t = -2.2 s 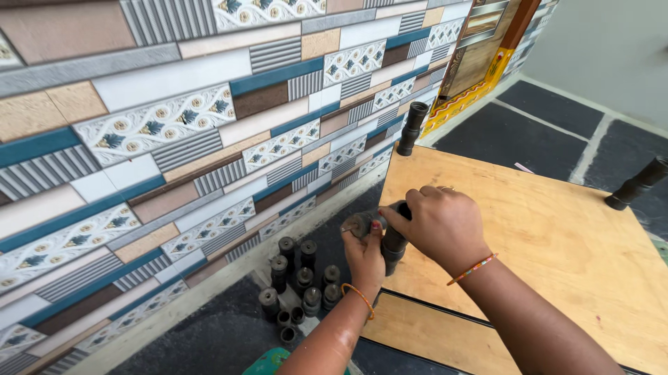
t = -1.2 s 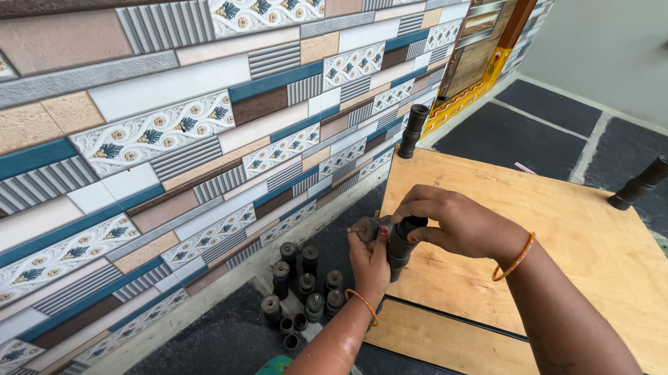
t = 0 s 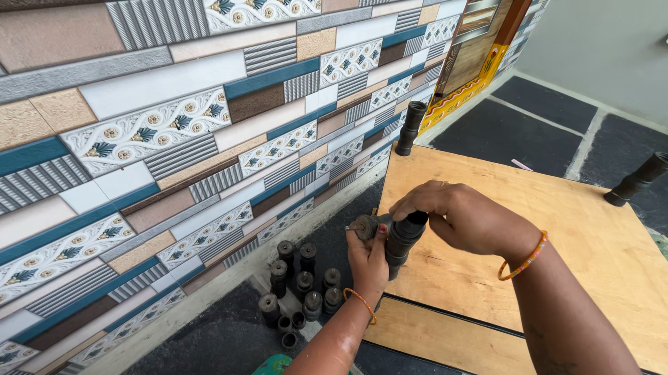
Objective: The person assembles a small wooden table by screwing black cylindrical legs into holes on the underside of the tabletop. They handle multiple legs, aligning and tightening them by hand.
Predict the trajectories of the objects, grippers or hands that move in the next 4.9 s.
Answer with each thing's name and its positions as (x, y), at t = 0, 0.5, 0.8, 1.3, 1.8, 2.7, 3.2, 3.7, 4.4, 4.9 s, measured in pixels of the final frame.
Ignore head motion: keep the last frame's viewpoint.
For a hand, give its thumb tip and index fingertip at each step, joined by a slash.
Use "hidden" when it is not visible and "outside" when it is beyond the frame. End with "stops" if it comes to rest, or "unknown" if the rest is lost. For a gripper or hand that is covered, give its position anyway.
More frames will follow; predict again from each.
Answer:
right hand: (428, 228)/(398, 218) (411, 228)/(401, 205) (407, 229)/(399, 204) (414, 223)/(401, 207) (408, 227)/(405, 203) (418, 232)/(395, 209) (411, 230)/(401, 206) (402, 230)/(401, 205) (416, 227)/(403, 201) (409, 229)/(407, 201)

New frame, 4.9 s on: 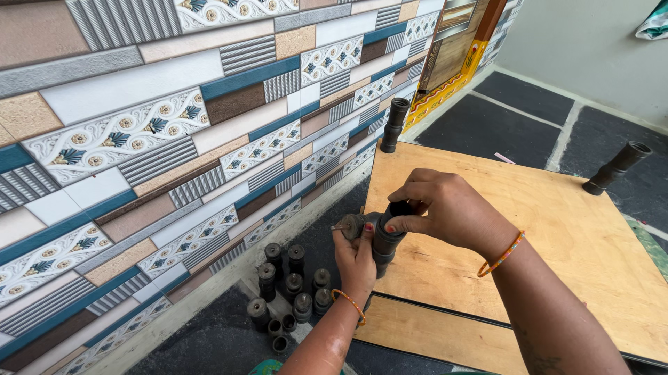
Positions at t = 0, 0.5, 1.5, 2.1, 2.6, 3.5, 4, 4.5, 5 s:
right hand: (394, 227)/(391, 200) (393, 228)/(391, 201) (389, 224)/(393, 205) (392, 230)/(380, 208) (378, 229)/(386, 196) (372, 220)/(385, 198) (391, 224)/(385, 196) (379, 225)/(391, 195) (395, 220)/(393, 185)

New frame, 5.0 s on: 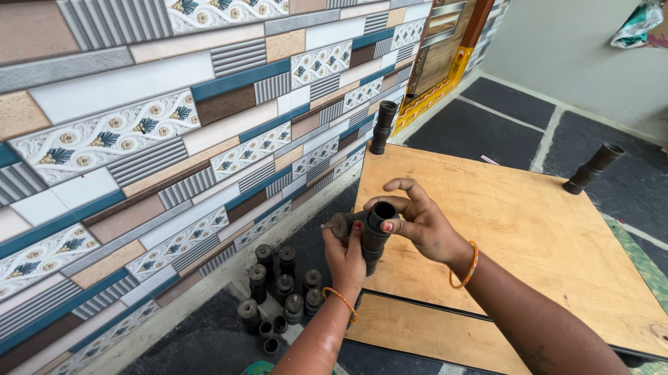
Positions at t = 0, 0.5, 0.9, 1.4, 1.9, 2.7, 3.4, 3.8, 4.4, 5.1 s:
right hand: (385, 224)/(384, 189) (374, 229)/(385, 182) (387, 226)/(376, 174) (388, 226)/(387, 193) (376, 228)/(396, 214) (381, 230)/(394, 206) (384, 227)/(374, 180) (384, 228)/(390, 199) (383, 230)/(367, 191) (383, 236)/(389, 207)

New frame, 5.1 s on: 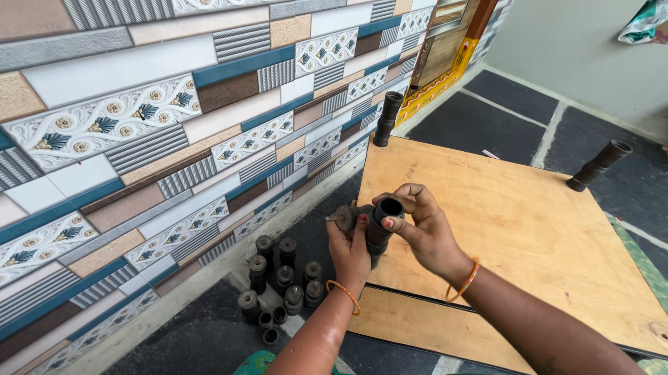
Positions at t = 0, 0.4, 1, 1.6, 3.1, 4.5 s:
right hand: (386, 222)/(393, 194) (381, 233)/(380, 195) (377, 224)/(398, 205) (373, 233)/(396, 206) (376, 210)/(407, 219) (371, 219)/(413, 217)

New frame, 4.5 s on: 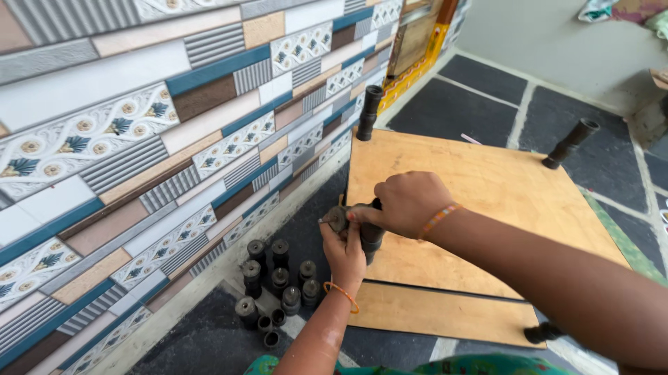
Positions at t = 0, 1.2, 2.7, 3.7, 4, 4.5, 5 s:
black cylindrical table leg: (372, 233) (367, 228) (348, 191) (337, 158) (323, 153) (338, 147) (365, 154)
black cylindrical table leg: (342, 219) (345, 219) hidden (619, 268) (595, 274) (595, 272) (647, 265)
small two-tier wooden table: (470, 209) (470, 209) (468, 197) (471, 204) (458, 205) (462, 195) (462, 195)
left hand: (356, 219)/(346, 214) (356, 219)/(345, 214) (360, 195)/(335, 179) (348, 165)/(326, 153) (330, 161)/(310, 153) (323, 166)/(306, 158) (534, 345)/(513, 316)
right hand: (355, 217)/(395, 211) (376, 210)/(390, 200) unknown

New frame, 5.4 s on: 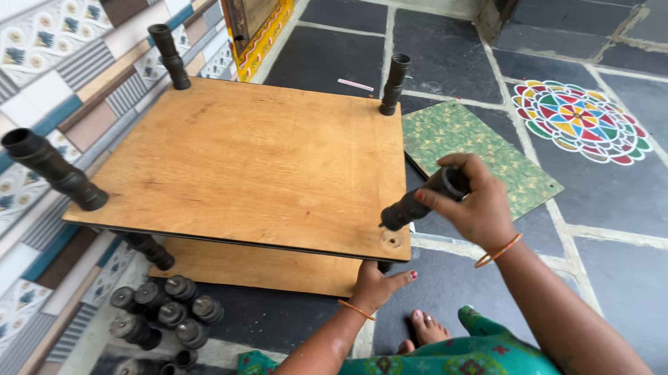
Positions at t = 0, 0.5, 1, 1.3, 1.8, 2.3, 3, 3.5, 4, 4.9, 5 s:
black cylindrical table leg: (425, 199) (428, 209) (420, 230) (411, 228) (414, 225) (411, 216) (417, 215) (412, 215) (416, 229) stops
left hand: (414, 275)/(396, 245) (382, 254)/(385, 258) (382, 255)/(388, 253) (386, 256)/(392, 253) (398, 266)/(392, 259) (396, 267)/(392, 259) (398, 269)/(394, 260) (387, 257)/(393, 255) stops
right hand: (419, 199)/(442, 166) (416, 205)/(432, 171) (412, 228)/(423, 193) (407, 237)/(399, 204) (395, 230)/(399, 173) (390, 222)/(396, 207) (404, 226)/(402, 207) (404, 221)/(411, 174) (415, 217)/(416, 178) (414, 216)/(426, 185) (413, 221)/(417, 190)

